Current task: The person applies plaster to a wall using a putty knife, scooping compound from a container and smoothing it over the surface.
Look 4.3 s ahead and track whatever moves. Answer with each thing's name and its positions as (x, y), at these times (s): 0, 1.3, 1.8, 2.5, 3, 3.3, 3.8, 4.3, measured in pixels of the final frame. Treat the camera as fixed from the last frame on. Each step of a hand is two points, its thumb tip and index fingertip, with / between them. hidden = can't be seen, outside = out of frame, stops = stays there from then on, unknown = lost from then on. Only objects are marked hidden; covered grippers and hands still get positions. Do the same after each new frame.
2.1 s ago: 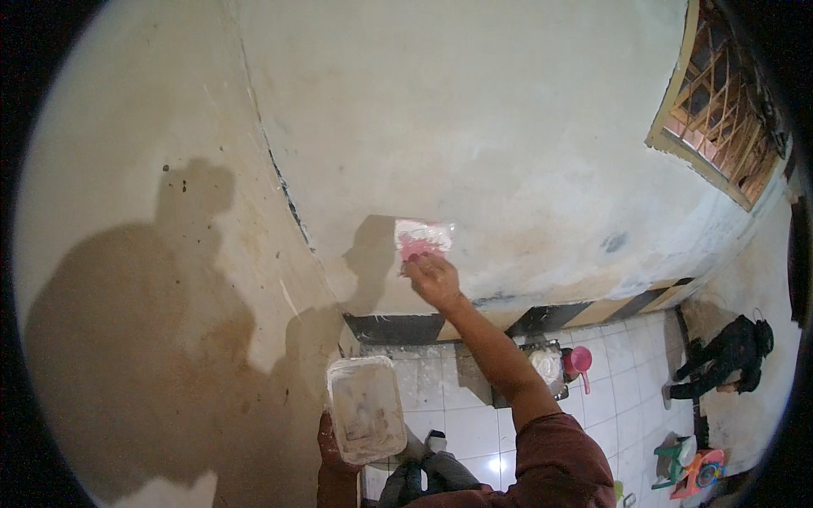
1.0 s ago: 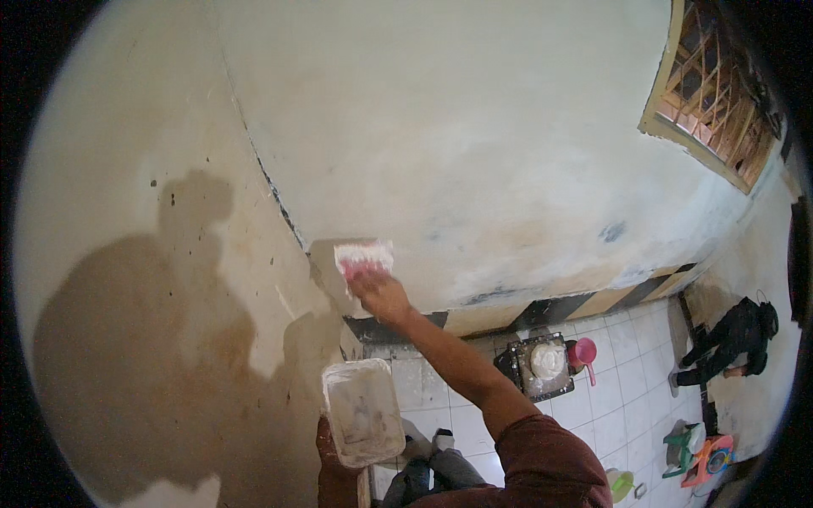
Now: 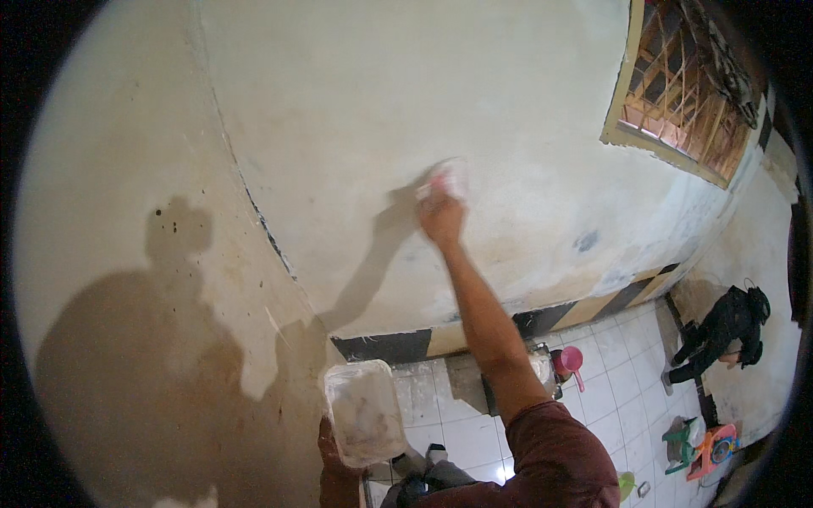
red plastic putty scraper: (443, 183) (465, 191) (473, 183) (384, 199) (520, 377) (512, 356) (465, 356) (487, 334)
clear rectangular plastic container: (365, 411) (366, 409) (383, 396) (370, 377) (371, 360) (394, 353) (452, 344) (476, 335)
left hand: (323, 417)/(357, 406) (322, 415)/(353, 402) (342, 399)/(371, 381) (334, 378)/(360, 361) (329, 359)/(355, 343) (349, 350)/(381, 335) (410, 336)/(437, 330) (452, 330)/(468, 326)
right hand: (425, 204)/(436, 181) (440, 215)/(447, 198) (462, 215)/(461, 204) (384, 228)/(383, 211) (510, 391)/(511, 379) (523, 378)/(526, 361) (483, 352)/(477, 351) (494, 332)/(488, 332)

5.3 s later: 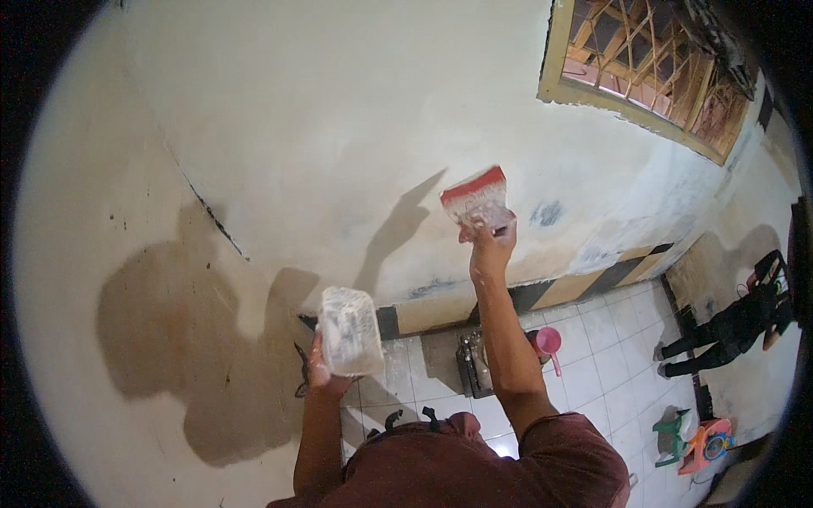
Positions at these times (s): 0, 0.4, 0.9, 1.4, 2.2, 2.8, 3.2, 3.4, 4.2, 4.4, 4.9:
red plastic putty scraper: (479, 203) (452, 151) (468, 166) (397, 134) (530, 136) (467, 142) (482, 176) (545, 128) (464, 183) (487, 123) (499, 183)
clear rectangular plastic container: (351, 331) (313, 353) (315, 351) (329, 349) (302, 334) (295, 335) (283, 338) (288, 333) (293, 340) (300, 343) (338, 336)
left hand: (320, 328)/(345, 316) (281, 358)/(302, 339) (320, 362)/(304, 339) (288, 363)/(308, 338) (267, 334)/(289, 317) (260, 339)/(280, 317) (258, 343)/(272, 321) (252, 338)/(274, 318) (267, 349)/(282, 329) (265, 352)/(283, 335) (299, 340)/(318, 325)
right hand: (480, 217)/(487, 216) (439, 182)/(439, 181) (466, 189)/(465, 190) (381, 171)/(380, 155) (516, 157)/(520, 162) (455, 170)/(455, 174) (487, 188)/(487, 190) (531, 142)/(537, 151) (475, 205)/(463, 198) (488, 155)/(479, 151) (500, 203)/(491, 198)

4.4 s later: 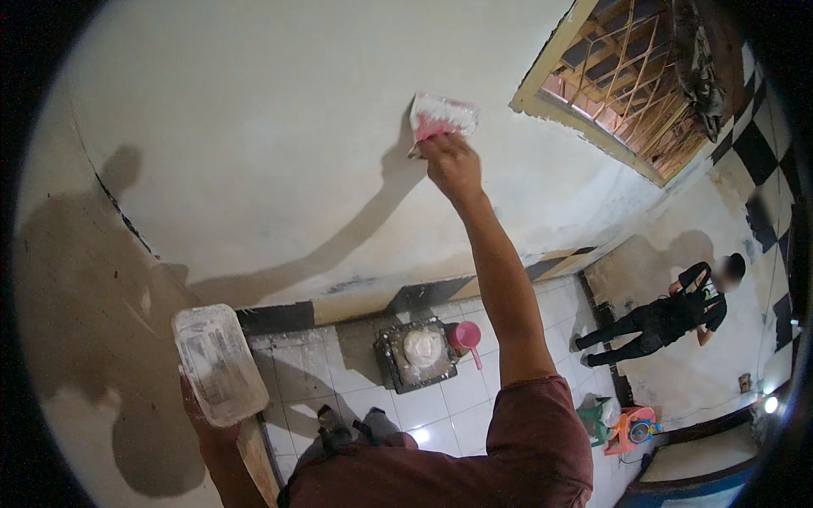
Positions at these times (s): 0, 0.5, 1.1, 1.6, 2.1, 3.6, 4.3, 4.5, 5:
red plastic putty scraper: (441, 121) (437, 184) (440, 115) (396, 59) (397, 234) (484, 364) (399, 348) (402, 340) (403, 351)
clear rectangular plastic container: (220, 364) (260, 356) (243, 377) (207, 383) (230, 364) (360, 382) (343, 412) (347, 422) (349, 433)
left hand: (186, 381)/(201, 356) (220, 366)/(237, 344) (211, 387)/(222, 360) (175, 397)/(187, 364) (189, 378)/(209, 351) (315, 391)/(347, 375) (321, 418)/(328, 413) (321, 429)/(330, 421) (323, 434)/(334, 425)
right hand: (433, 155)/(425, 150) (436, 206)/(427, 200) (400, 130)/(414, 115) (398, 95)/(386, 93) (396, 252)/(384, 237) (494, 375)/(494, 368) (405, 347)/(404, 345) (411, 342)/(410, 339) (409, 351)/(408, 350)

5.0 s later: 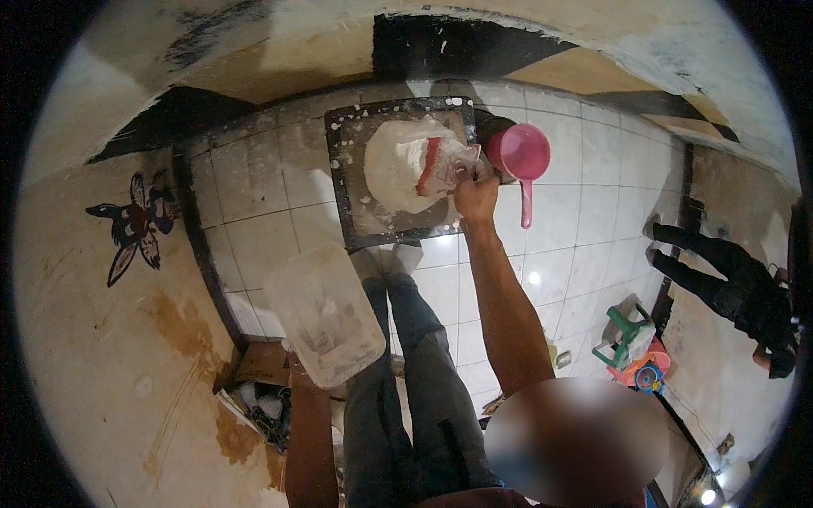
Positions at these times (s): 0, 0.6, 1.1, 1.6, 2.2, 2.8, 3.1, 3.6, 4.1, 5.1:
red plastic putty scraper: (446, 168) (434, 183) (427, 176) (437, 173) (431, 177) (418, 182) (449, 174) (441, 175) (429, 175) (444, 189)
clear rectangular plastic container: (325, 315) (323, 319) (321, 326) (320, 332) (321, 331) (293, 202) (302, 193) (337, 170) (335, 171) (333, 215)
left hand: (281, 324)/(307, 295) (280, 330)/(306, 303) (281, 339)/(307, 312) (284, 343)/(309, 320) (284, 344)/(307, 314) (260, 226)/(284, 195) (266, 214)/(292, 183) (300, 187)/(324, 161) (300, 184)/(323, 159) (295, 233)/(320, 210)
right hand: (455, 170)/(456, 165) (451, 189)/(453, 179) (446, 182)/(449, 175) (453, 172)/(454, 167) (439, 174)/(437, 174) (428, 180)/(425, 178) (461, 176)/(456, 172) (453, 176)/(446, 172) (444, 176)/(434, 174) (459, 192)/(454, 184)

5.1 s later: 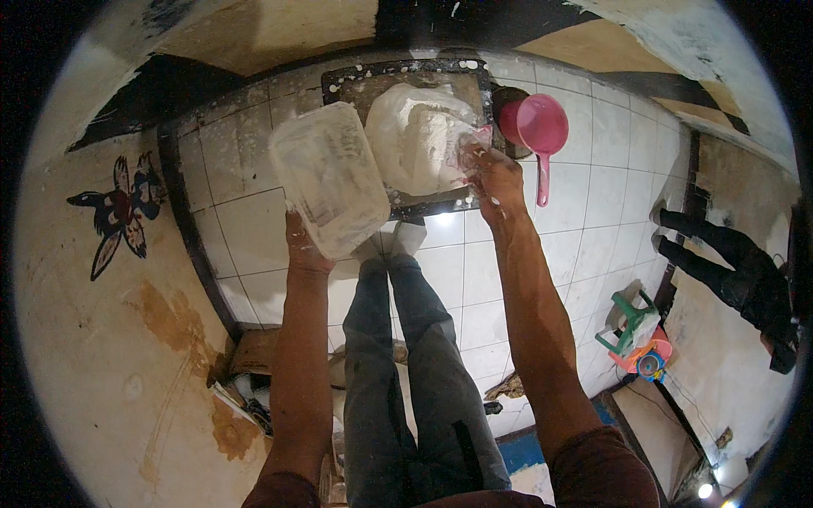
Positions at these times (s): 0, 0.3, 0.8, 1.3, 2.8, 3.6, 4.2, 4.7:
red plastic putty scraper: (456, 152) (453, 148) (461, 155) (459, 161) (437, 167) (468, 126) (491, 119) (505, 126)
clear rectangular plastic container: (329, 179) (327, 183) (333, 176) (333, 175) (382, 174) (417, 140) (443, 131) (462, 140)
pink water dipper with handle: (541, 124) (541, 124) (541, 124) (541, 124) (541, 124) (540, 130) (610, 179) (594, 181)
left hand: (284, 200)/(314, 174) (283, 210)/(316, 175) (288, 200)/(320, 169) (289, 197)/(324, 166) (323, 185)/(365, 159) (358, 154)/(400, 129) (385, 146)/(434, 114) (406, 139)/(464, 122)
right hand: (472, 156)/(467, 148) (465, 153)/(464, 145) (482, 155)/(475, 149) (481, 158)/(475, 156) (494, 166)/(498, 161) (526, 180)/(526, 185) (574, 269)/(567, 269) (556, 269)/(552, 270)

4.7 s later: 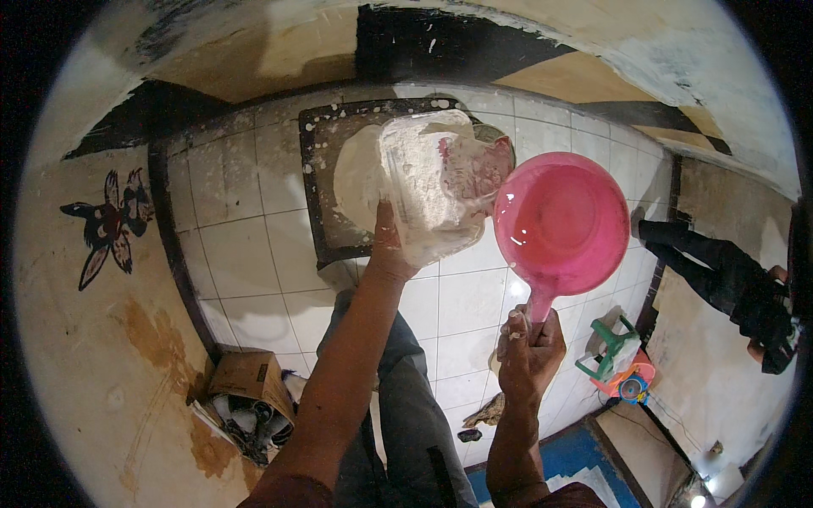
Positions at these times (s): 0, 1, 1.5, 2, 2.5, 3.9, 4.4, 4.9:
red plastic putty scraper: (474, 171) (476, 184) (478, 182) (461, 179) (460, 173) (449, 175) (441, 180) (450, 187)
clear rectangular plastic container: (432, 185) (433, 191) (433, 191) (410, 187) (414, 179) (398, 179) (391, 185) (410, 189)
pink water dipper with handle: (561, 224) (565, 226) (564, 227) (570, 217) (561, 217) (501, 166) stops
left hand: (376, 187)/(436, 165) (379, 192)/(438, 166) (379, 188)/(440, 164) (363, 189)/(418, 162) (350, 188)/(409, 156) (345, 197)/(382, 174) (336, 193)/(370, 171) (347, 192)/(396, 163)
right hand: (518, 311)/(517, 311) (518, 315)/(519, 316) (518, 313)/(518, 317) (540, 285)/(534, 299) (530, 280)/(526, 293) (487, 212)/(502, 206) (480, 210)/(498, 201) (461, 197)/(472, 205)

